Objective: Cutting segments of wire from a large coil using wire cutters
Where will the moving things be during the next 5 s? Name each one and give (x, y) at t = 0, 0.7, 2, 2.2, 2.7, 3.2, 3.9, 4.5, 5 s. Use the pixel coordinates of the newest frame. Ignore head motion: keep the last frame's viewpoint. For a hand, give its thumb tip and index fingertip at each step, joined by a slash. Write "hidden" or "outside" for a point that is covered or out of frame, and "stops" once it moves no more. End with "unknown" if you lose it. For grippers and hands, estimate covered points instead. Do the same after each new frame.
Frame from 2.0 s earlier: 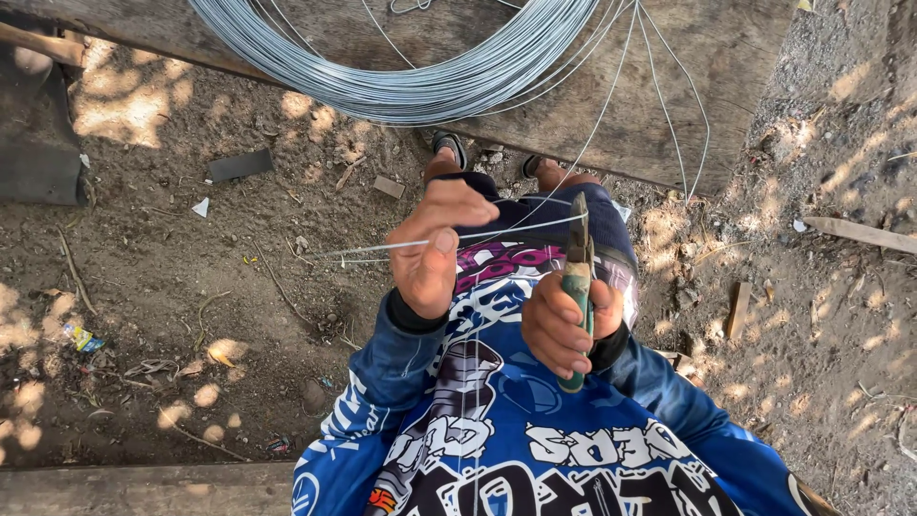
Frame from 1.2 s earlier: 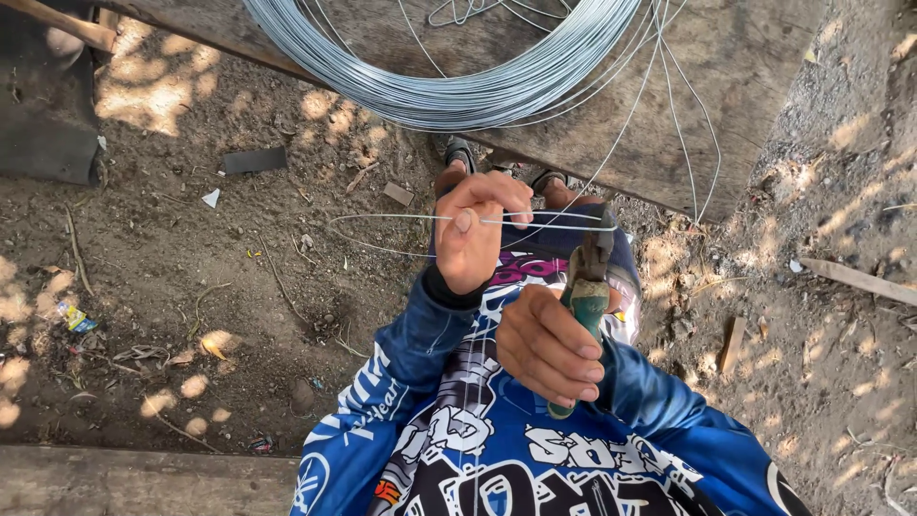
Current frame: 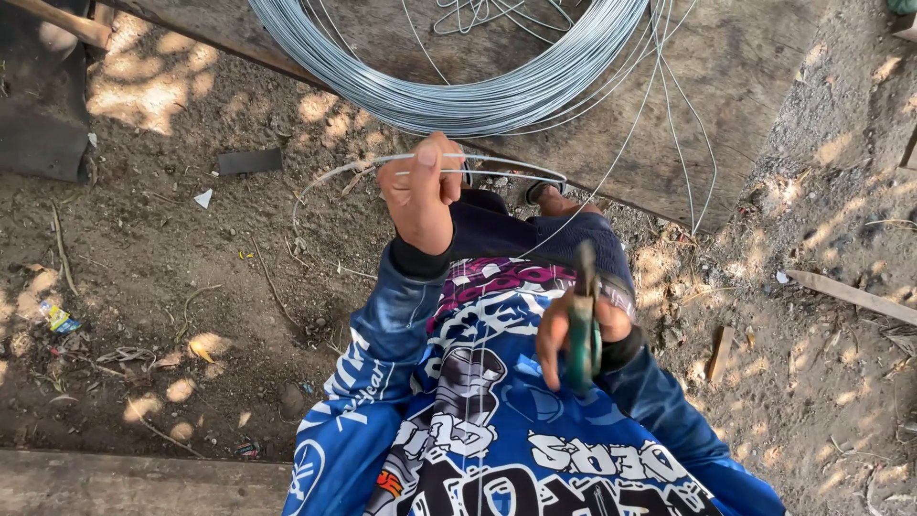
green-handled wire cutters: (583, 315) (652, 198) (540, 230) (523, 226) (519, 195) (519, 194) (518, 186) (516, 175) (507, 170)
bent wire segment: (487, 166) (552, 152) (548, 135) (550, 127) (566, 130) (569, 132) (565, 130) (564, 133) (547, 131)
loose wire strand of the coil: (337, 265) (367, 245) (345, 233) stops
left hand: (435, 153)/(453, 201) (480, 190)/(474, 210) (468, 124)/(472, 120) (467, 126)/(475, 119) (483, 136)/(500, 126) (484, 135)/(500, 125) (478, 131)/(494, 125) (482, 133)/(493, 127) (477, 135)/(485, 129)
right hand: (607, 303)/(553, 359) (609, 200)/(598, 198) (511, 270)/(524, 265) (499, 260)/(516, 261) (510, 245)/(522, 246) (507, 238)/(519, 243) (505, 232)/(516, 234) (506, 215)/(514, 217) (492, 214)/(509, 181)

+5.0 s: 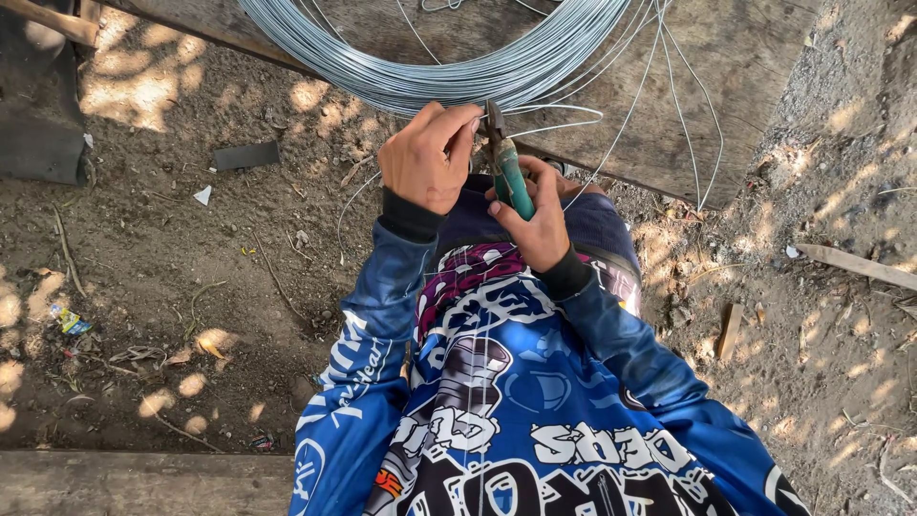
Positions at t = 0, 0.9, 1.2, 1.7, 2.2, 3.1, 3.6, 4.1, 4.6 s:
green-handled wire cutters: (506, 159) (515, 205) (513, 205) (509, 205) (506, 205) (493, 196) (496, 187) (489, 190) (519, 197)
bent wire segment: (545, 116) (560, 152) (569, 153) (560, 144) (560, 132) (528, 110) (517, 85) hidden hidden
loose wire strand of the coil: (340, 234) (338, 225) (339, 223) (335, 226) (334, 226) (374, 272) stops
left hand: (473, 123)/(481, 116) (551, 161)/(548, 137) (552, 152)/(548, 153) (541, 132)/(539, 138) (541, 125)/(545, 127) (528, 104)/(539, 93) (504, 88)/(511, 81) outside (656, 243)/(673, 251)
right hand: (492, 205)/(509, 170) (499, 212)/(500, 204) (499, 211)/(504, 212) (488, 201)/(491, 208) (488, 197)/(492, 203) (478, 215)/(475, 192) (490, 219)/(480, 193) (483, 220)/(477, 200) (507, 221)/(503, 197)

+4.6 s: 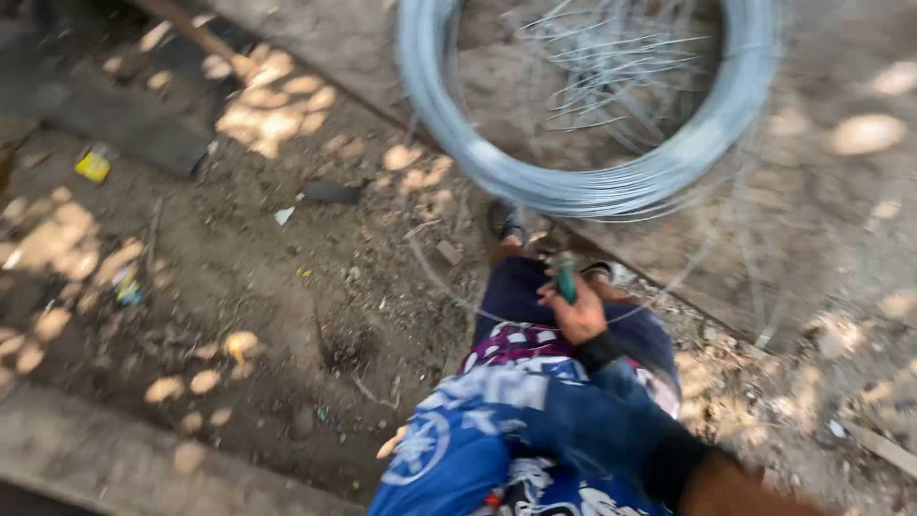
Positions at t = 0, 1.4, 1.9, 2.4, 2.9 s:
green-handled wire cutters: (565, 275) (584, 262) (573, 269) (562, 280) (567, 294)
loose wire strand of the coil: (437, 282) (437, 282) (437, 282) (437, 282) (454, 347)
left hand: (701, 314)/(712, 326) (589, 316)/(613, 308) (653, 369)/(689, 354) (407, 215)/(389, 205) (419, 269)/(425, 270)
right hand: (549, 294)/(550, 272) (572, 289)/(569, 269) (558, 288)/(557, 272) (547, 303)/(544, 282) (555, 320)/(550, 297)

